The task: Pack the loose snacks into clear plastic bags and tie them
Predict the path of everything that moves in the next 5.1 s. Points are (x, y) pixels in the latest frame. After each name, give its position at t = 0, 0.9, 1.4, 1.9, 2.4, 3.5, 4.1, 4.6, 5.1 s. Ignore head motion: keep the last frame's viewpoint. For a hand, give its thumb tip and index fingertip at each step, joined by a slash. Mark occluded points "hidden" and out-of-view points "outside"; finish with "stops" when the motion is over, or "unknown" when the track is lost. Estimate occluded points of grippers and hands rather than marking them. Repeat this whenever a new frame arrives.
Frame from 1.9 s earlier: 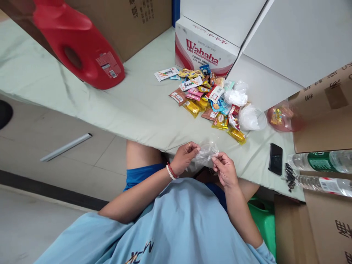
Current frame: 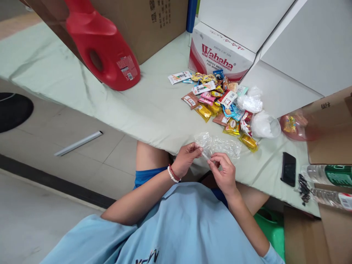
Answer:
clear plastic wrap sheet: (217, 147) (214, 144) (225, 151) (218, 150) (219, 148) (212, 139) (212, 142) (209, 145) (213, 147)
left hand: (205, 148)/(201, 152) (202, 149)/(199, 148) (211, 158)/(208, 154) (211, 156)/(207, 157) (211, 156)/(207, 158) (204, 154)/(207, 147) (192, 147)/(186, 151) (179, 152)/(181, 155) (197, 140)/(198, 141)
right hand: (210, 161)/(209, 162) (211, 160)/(208, 160) (211, 158)/(212, 160) (211, 158)/(214, 161) (214, 155)/(216, 157) (229, 138)/(231, 142) (237, 141)/(239, 139) (235, 162)/(231, 161) (185, 158)/(182, 153)

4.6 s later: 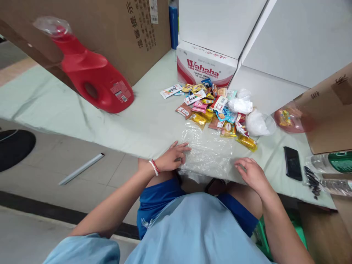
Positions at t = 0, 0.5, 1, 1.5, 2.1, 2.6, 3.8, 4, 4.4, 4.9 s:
clear plastic wrap sheet: (208, 151) (212, 153) (207, 151) (203, 153) (201, 153) (199, 158) (197, 163) stops
brown snack packet: (184, 111) (184, 111) (184, 111) (184, 111) (209, 111) (202, 143) (189, 146) (189, 146) (190, 146) (193, 147)
light blue snack packet: (223, 115) (223, 115) (223, 115) (223, 115) (223, 115) (223, 115) (208, 161) (206, 148) (202, 146) (202, 147)
left hand: (179, 163)/(182, 166) (196, 149)/(197, 150) (190, 149)/(191, 142) (191, 167)/(191, 143) (191, 159)/(192, 143) (192, 161)/(192, 142) (192, 157)/(191, 142) stops
right hand: (236, 164)/(232, 164) (187, 168)/(183, 164) (188, 177)/(183, 176) (198, 117)/(196, 117) (208, 115)/(210, 109) (209, 149)/(204, 143) (212, 156)/(209, 158) (208, 141)/(205, 141) (200, 152)/(199, 138) (202, 154)/(200, 137)

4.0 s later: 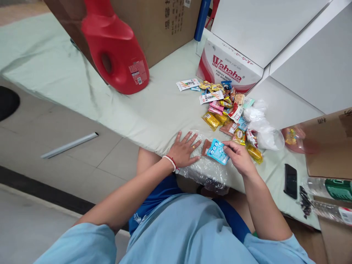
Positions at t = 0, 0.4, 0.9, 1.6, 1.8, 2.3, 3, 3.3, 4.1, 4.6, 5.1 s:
clear plastic wrap sheet: (203, 166) (204, 163) (203, 164) (206, 166) (204, 162) (211, 153) (217, 149) (213, 149) (212, 148) (213, 147) (207, 148)
light blue snack packet: (218, 152) (212, 148) (212, 150) (207, 153) (207, 153) (213, 155) (213, 155) (213, 155) (213, 155) (212, 154) (210, 153)
left hand: (200, 158)/(202, 142) (200, 158)/(202, 141) (200, 158)/(201, 139) (196, 155)/(199, 139) (187, 150)/(191, 141) (176, 170)/(188, 166) (195, 144)/(189, 145) (194, 146)/(187, 147) (176, 123)/(174, 119) (213, 159)/(214, 158) (204, 154)/(208, 156)
right hand: (222, 145)/(217, 144) (209, 154)/(211, 139) (210, 156)/(211, 139) (204, 161)/(207, 144) (202, 162)/(206, 143) (216, 188)/(218, 168) (230, 178)/(231, 169) (217, 184)/(209, 182) (240, 159)/(239, 156) (219, 137)/(219, 134) (213, 161)/(204, 154)

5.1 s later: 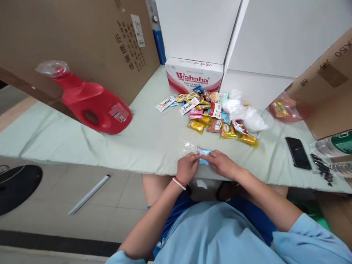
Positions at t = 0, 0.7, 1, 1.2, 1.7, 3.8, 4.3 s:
clear plastic wrap sheet: (199, 153) (206, 157) (211, 155) (214, 156) (208, 155) hidden hidden
left hand: (198, 159)/(203, 159) (192, 153)/(190, 153) (209, 161)/(210, 159) (208, 166)/(212, 159) (209, 165)/(212, 160) (192, 157)/(193, 153) (191, 157)/(194, 154)
right hand: (210, 162)/(199, 158) (209, 166)/(199, 166) (218, 172)/(211, 172) (230, 169)/(223, 168) (220, 153)/(218, 155) (283, 95)/(287, 99) (242, 117)/(240, 118)

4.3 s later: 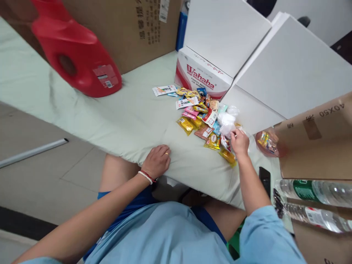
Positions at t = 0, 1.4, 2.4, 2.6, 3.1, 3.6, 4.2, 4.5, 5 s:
clear plastic wrap sheet: hidden (189, 170) (188, 168) (186, 167) (195, 164) (191, 172) (184, 180) (188, 177) (181, 169)
left hand: (168, 155)/(172, 152) (177, 164)/(177, 164) (183, 164)/(179, 165) (182, 167)/(179, 168) (185, 172)/(187, 167) (184, 170)/(183, 171) (179, 169)/(179, 171) (174, 169)/(169, 167) (157, 149)/(155, 161)
right hand: (231, 134)/(229, 135) (199, 171)/(205, 174) (195, 170)/(197, 172) (185, 173)/(189, 170) (187, 170)/(193, 167) (195, 174)/(201, 175) (191, 178)/(196, 175) (204, 176)/(208, 175) (207, 192)/(210, 191)

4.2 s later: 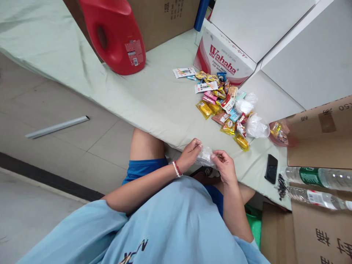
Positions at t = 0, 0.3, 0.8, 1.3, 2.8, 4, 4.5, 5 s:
clear plastic wrap sheet: (205, 155) (208, 154) (203, 147) (205, 155) (205, 160) (199, 147) (199, 139) (200, 140)
left hand: (202, 147)/(201, 148) (196, 146)/(192, 144) (185, 126)/(180, 138) (193, 133)/(190, 147) (203, 155)/(202, 152) (195, 126)/(190, 142) (182, 121)/(179, 112) (190, 130)/(193, 121)
right hand: (213, 154)/(214, 153) (223, 154)/(225, 154) (225, 167)/(226, 167) (212, 167)/(220, 157) (214, 154)/(213, 150) (212, 137)/(216, 131) (220, 137)/(219, 140) (232, 138)/(231, 141)

